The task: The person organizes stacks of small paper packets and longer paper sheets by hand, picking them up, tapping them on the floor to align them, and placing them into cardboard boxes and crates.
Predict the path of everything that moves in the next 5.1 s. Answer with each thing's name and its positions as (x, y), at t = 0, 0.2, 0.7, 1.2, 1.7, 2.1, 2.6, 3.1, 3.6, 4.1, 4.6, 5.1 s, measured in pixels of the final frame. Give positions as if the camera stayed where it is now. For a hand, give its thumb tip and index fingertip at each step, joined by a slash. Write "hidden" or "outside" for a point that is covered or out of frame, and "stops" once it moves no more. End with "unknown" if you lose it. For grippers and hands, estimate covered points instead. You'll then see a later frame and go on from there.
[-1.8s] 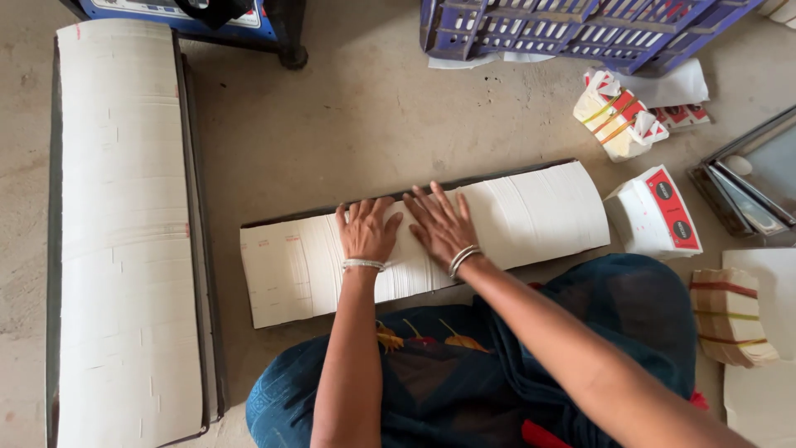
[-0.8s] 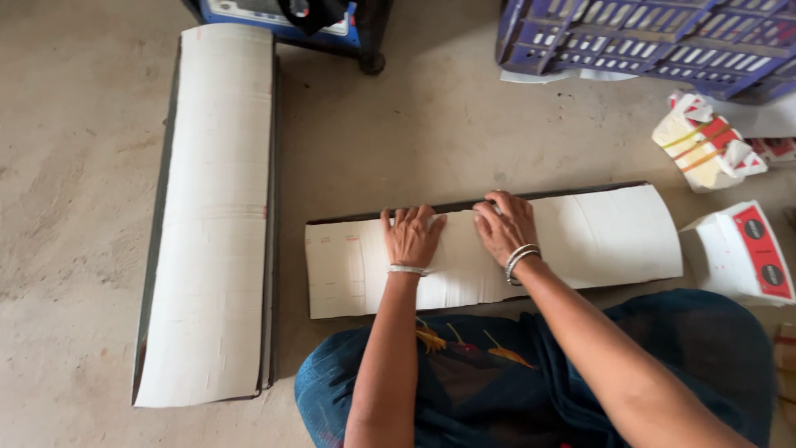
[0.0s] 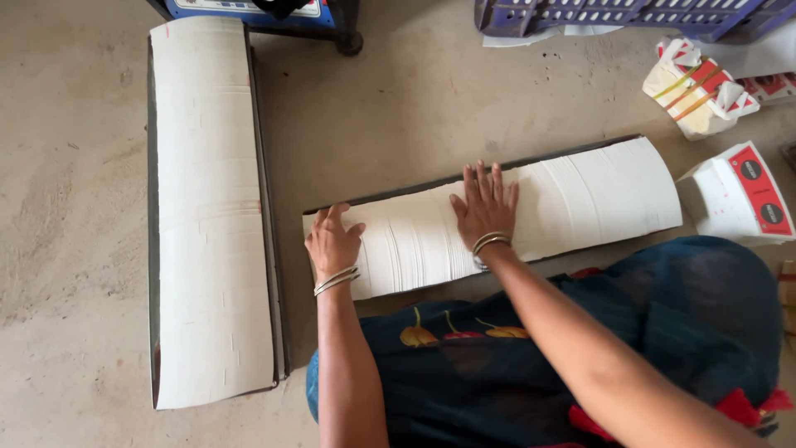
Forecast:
left hand: (364, 228)/(349, 207) (379, 212)/(378, 200) (383, 206)/(379, 210) (400, 204)/(399, 204) (384, 190)/(386, 191) (369, 185)/(367, 185) (378, 181)/(377, 187) (400, 182)/(386, 158) (418, 179)/(415, 165) (424, 174)/(424, 167) (434, 188)/(423, 152) (432, 202)/(432, 169)
right hand: (447, 202)/(462, 170) (415, 229)/(415, 195) (436, 201)/(431, 199) (439, 208)/(424, 201) (420, 215)/(433, 182) (406, 208)/(411, 176) (393, 233)/(391, 200) (396, 230)/(398, 190) (492, 156)/(485, 143) (480, 167)/(470, 163) (467, 166)/(472, 136) (488, 165)/(497, 136)

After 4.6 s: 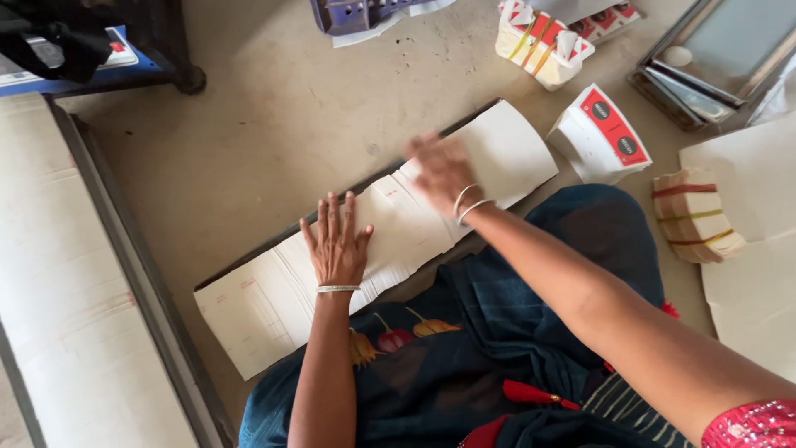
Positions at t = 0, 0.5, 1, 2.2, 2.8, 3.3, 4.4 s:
long metal tray of white paper blanks: (382, 234) (382, 234) (361, 244) (353, 238) (377, 247) (400, 239) (400, 239)
left hand: (372, 226)/(349, 192) (376, 241)/(363, 209) (158, 329)/(185, 352) (128, 389)/(123, 379) (167, 322)/(197, 354) (336, 245)/(306, 219) (207, 279)/(213, 268)
right hand: (403, 188)/(399, 153) (425, 181)/(425, 149) (516, 106)/(516, 126) (572, 116)/(551, 108) (539, 106)/(542, 126) (469, 157)/(472, 120) (472, 158)/(468, 125)

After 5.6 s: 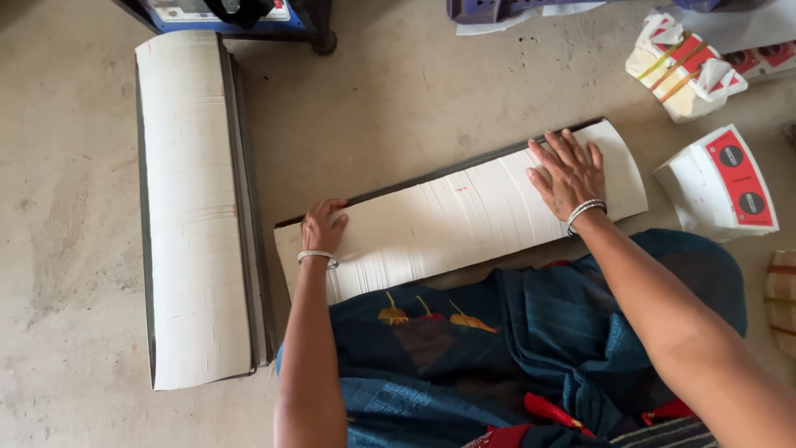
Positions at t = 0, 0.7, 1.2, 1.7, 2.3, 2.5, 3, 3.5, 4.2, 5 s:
left hand: (344, 215)/(342, 205) (373, 215)/(369, 203) (397, 210)/(387, 202) (406, 201)/(403, 194) (409, 192)/(402, 189) (414, 200)/(403, 188) (415, 215)/(396, 186) (445, 208)/(426, 176) (439, 202)/(423, 178) (479, 220)/(478, 186)
right hand: (531, 171)/(534, 142) (528, 175)/(532, 146) (531, 172)/(533, 143) (527, 173)/(529, 145) (524, 174)/(526, 146) (523, 173)/(526, 144) (525, 174)/(528, 145) (524, 175)/(527, 145) (518, 178)/(520, 148) (625, 181)/(634, 160)

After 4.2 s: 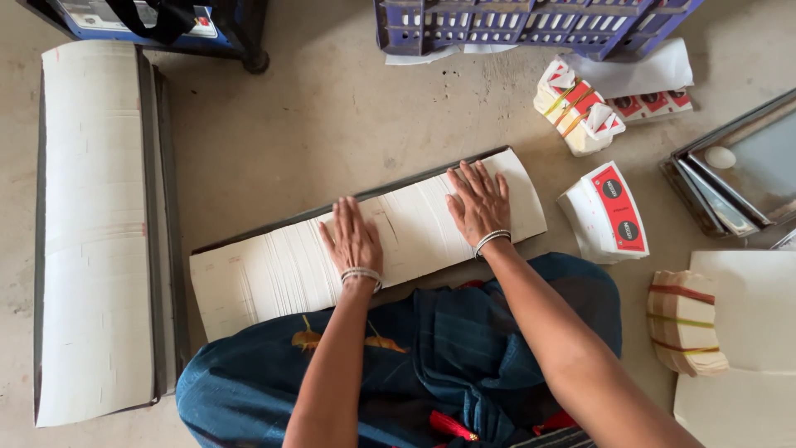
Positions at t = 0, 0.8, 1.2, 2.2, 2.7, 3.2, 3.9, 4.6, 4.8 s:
long metal tray of white paper blanks: (373, 243) (373, 243) (373, 243) (330, 211) (318, 217) (313, 231) (313, 251) (342, 233) (342, 233)
rubber-banded beige paper bundle: (684, 321) (684, 321) (659, 280) (480, 161) (409, 160) (294, 166) (236, 240) (207, 234) (184, 264)
left hand: (375, 221)/(360, 197) (414, 238)/(412, 205) (343, 245)/(338, 215) (227, 227)/(208, 251) (225, 232)/(212, 255) (232, 235)/(229, 256) (236, 243)/(235, 261) (228, 244)/(259, 249) (223, 246)/(251, 253)
right hand: (449, 198)/(450, 170) (542, 201)/(548, 181) (648, 262)/(689, 238) (489, 159)/(498, 111) (434, 161)/(446, 112) (344, 194)/(332, 148) (284, 236)/(264, 194) (255, 239)/(241, 202) (250, 267)/(220, 226)

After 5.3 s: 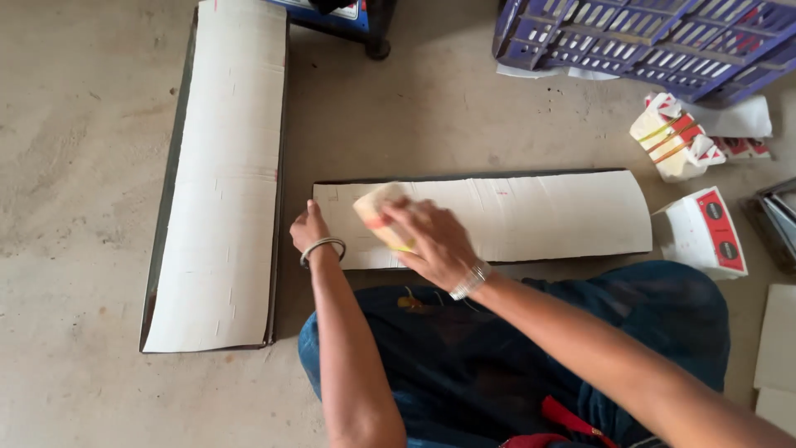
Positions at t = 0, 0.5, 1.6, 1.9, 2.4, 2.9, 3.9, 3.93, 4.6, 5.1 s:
long metal tray of white paper blanks: (481, 219) (481, 219) (481, 219) (481, 219) (481, 219) (481, 219) (450, 154) (449, 155) (444, 170) (438, 191)
rubber-banded beige paper bundle: (389, 219) (500, 189) (586, 157) (584, 181) (626, 143) (719, 238) (665, 297) stops
left hand: (311, 201)/(307, 212) (392, 189)/(370, 159) (439, 174)/(440, 167) (460, 180)/(455, 156) (466, 180)/(462, 160) (449, 181)/(438, 152) (213, 194)/(236, 181) (216, 196)/(241, 180) (230, 167)/(238, 195) (289, 161)/(244, 184)
right hand: (394, 257)/(383, 213) (498, 192)/(513, 147) (579, 163)/(611, 127) (588, 177)/(617, 138) (604, 152)/(648, 121) (712, 223)/(769, 214) (631, 153)/(608, 154) (629, 154)/(607, 153) (630, 144)/(609, 153) (582, 156)/(596, 162)

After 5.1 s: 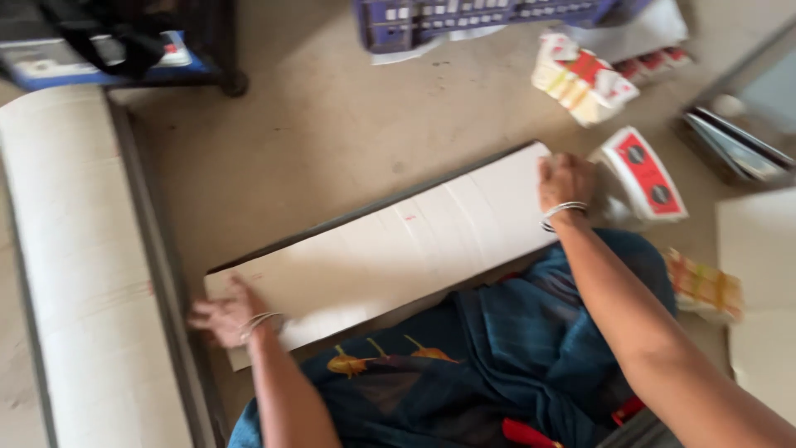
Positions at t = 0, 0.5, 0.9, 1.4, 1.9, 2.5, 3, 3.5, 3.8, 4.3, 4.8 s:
long metal tray of white paper blanks: (388, 255) (371, 252) (391, 266) stops
small stack of red printed paper cup blanks: (645, 174) (645, 174) (645, 174) (640, 149) (605, 158) (668, 132) (657, 149) (653, 163) (666, 163) (558, 176) (555, 183)
left hand: (233, 276)/(200, 310) (252, 264)/(219, 295) (522, 214)/(535, 172) (541, 212)/(535, 194) (536, 210)/(529, 193) (538, 207)/(531, 189) (533, 207)/(524, 189) (539, 209)/(532, 192) (541, 209)/(534, 195) (544, 206)/(540, 196) (547, 204)/(545, 193)
right hand: (539, 160)/(558, 159) (515, 198)/(542, 168) (510, 220)/(531, 186) (623, 170)/(656, 127) (595, 175)/(622, 142) (652, 156)/(685, 122) (647, 150)/(649, 141) (660, 165)/(655, 154) (668, 170)/(664, 165) (553, 177)/(558, 158) (538, 158)/(541, 162)

